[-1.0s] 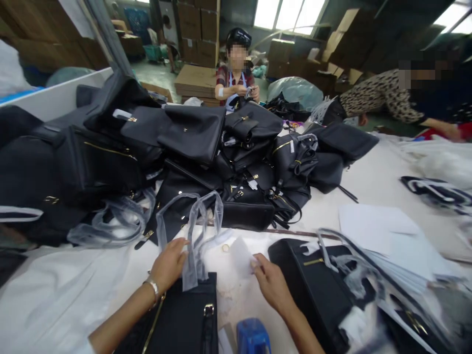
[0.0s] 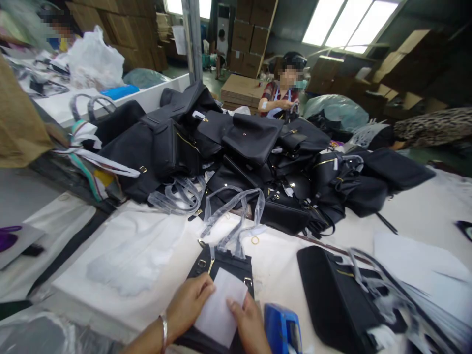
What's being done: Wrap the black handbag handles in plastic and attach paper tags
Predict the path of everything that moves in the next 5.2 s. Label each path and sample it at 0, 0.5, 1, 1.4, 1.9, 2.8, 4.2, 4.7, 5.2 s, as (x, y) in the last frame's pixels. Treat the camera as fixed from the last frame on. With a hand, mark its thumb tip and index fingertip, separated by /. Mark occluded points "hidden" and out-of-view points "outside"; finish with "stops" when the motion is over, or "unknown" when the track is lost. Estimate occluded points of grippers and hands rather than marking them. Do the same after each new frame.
black handbag with gold zipper and plastic-wrapped handles: (218, 300) (207, 304) (211, 298) stops
small white wrapping paper sheet: (221, 307) (235, 271) (193, 285) (194, 282) (195, 279) (199, 274) (194, 281) (199, 277) (200, 274)
left hand: (215, 280)/(213, 288) (199, 275)/(200, 274) (195, 275)/(195, 245) (198, 277)/(202, 255) (198, 264)/(207, 259) (199, 262)/(207, 257) (199, 268)/(209, 264) (201, 260)/(210, 257) (203, 262)/(213, 263)
right hand: (235, 294)/(233, 282) (239, 271)/(242, 265) (196, 278)/(195, 266) (198, 271)/(200, 260) (213, 256)/(207, 255) (203, 259)/(205, 252) (207, 260)/(207, 259) (222, 261)/(215, 251) (206, 262)/(202, 261)

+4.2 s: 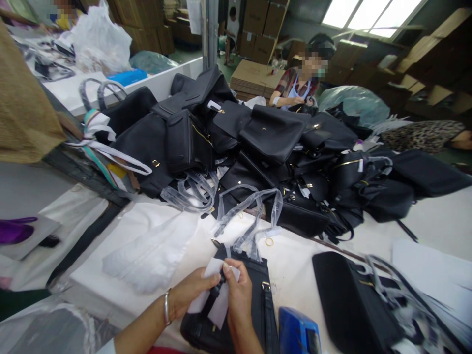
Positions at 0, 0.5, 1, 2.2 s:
small white wrapping paper sheet: (217, 290) (221, 286) (222, 283) (229, 280)
left hand: (222, 278)/(231, 272) (223, 269)/(231, 264) (227, 271)/(234, 271) (228, 282)/(231, 282)
right hand: (228, 267)/(227, 264) (246, 271)/(236, 257) (229, 271)/(223, 268) (236, 276)/(236, 280)

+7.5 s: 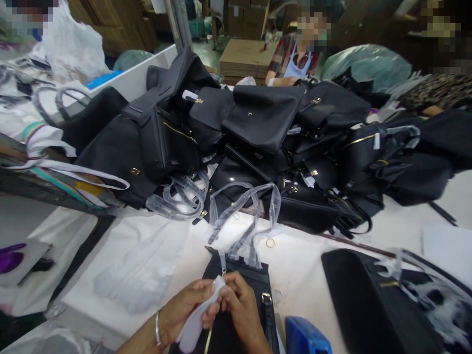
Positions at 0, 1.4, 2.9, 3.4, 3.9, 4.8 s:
small white wrapping paper sheet: (201, 314) (198, 323) hidden hidden (209, 333) (206, 314)
left hand: (217, 287)/(222, 297) (194, 325)/(210, 321) unknown
right hand: (221, 287)/(220, 289) (204, 326)/(206, 310) outside outside outside (215, 316)/(206, 315)

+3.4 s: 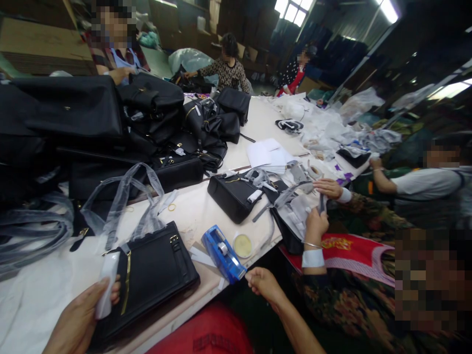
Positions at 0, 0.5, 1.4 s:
right hand: (246, 276)/(249, 280) (239, 278)/(242, 283) (107, 269)/(96, 277)

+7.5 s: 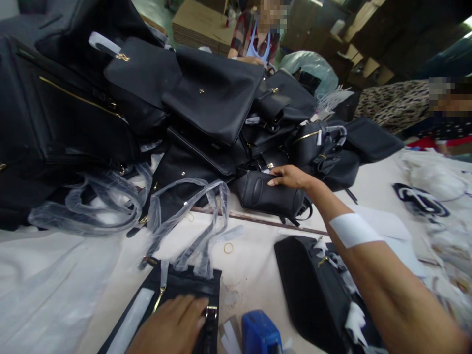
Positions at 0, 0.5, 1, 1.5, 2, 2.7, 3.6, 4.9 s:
small black handbag with gold clasp: (271, 193) (270, 192) (261, 197) (264, 200) stops
small bunch of yellow rubber bands: (190, 217) (190, 217) (190, 217) (190, 217) (190, 216) (193, 250) (186, 339) (197, 299)
left hand: (197, 320)/(209, 303) (247, 213)/(245, 211) (213, 232)/(213, 235) (182, 214)/(190, 208) (182, 212)/(187, 211) (190, 244)/(191, 243) (191, 328)/(191, 327) (199, 299)/(194, 296)
right hand: (270, 182)/(270, 180) (272, 181)/(271, 179) (266, 196)/(264, 194) (215, 206)/(211, 207) (219, 202)/(218, 202) (192, 247)/(194, 247) (188, 337)/(192, 333) (237, 252)/(237, 248)

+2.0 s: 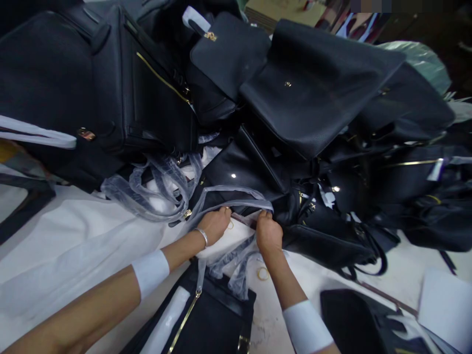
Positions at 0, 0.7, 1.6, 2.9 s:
small bunch of yellow rubber bands: (229, 223) (235, 274) outside (231, 341)
left hand: (224, 218)/(229, 218) (237, 271)/(236, 268) outside outside/(232, 340)
right hand: (266, 219)/(262, 217) (241, 280)/(241, 277) outside (279, 289)/(278, 284)

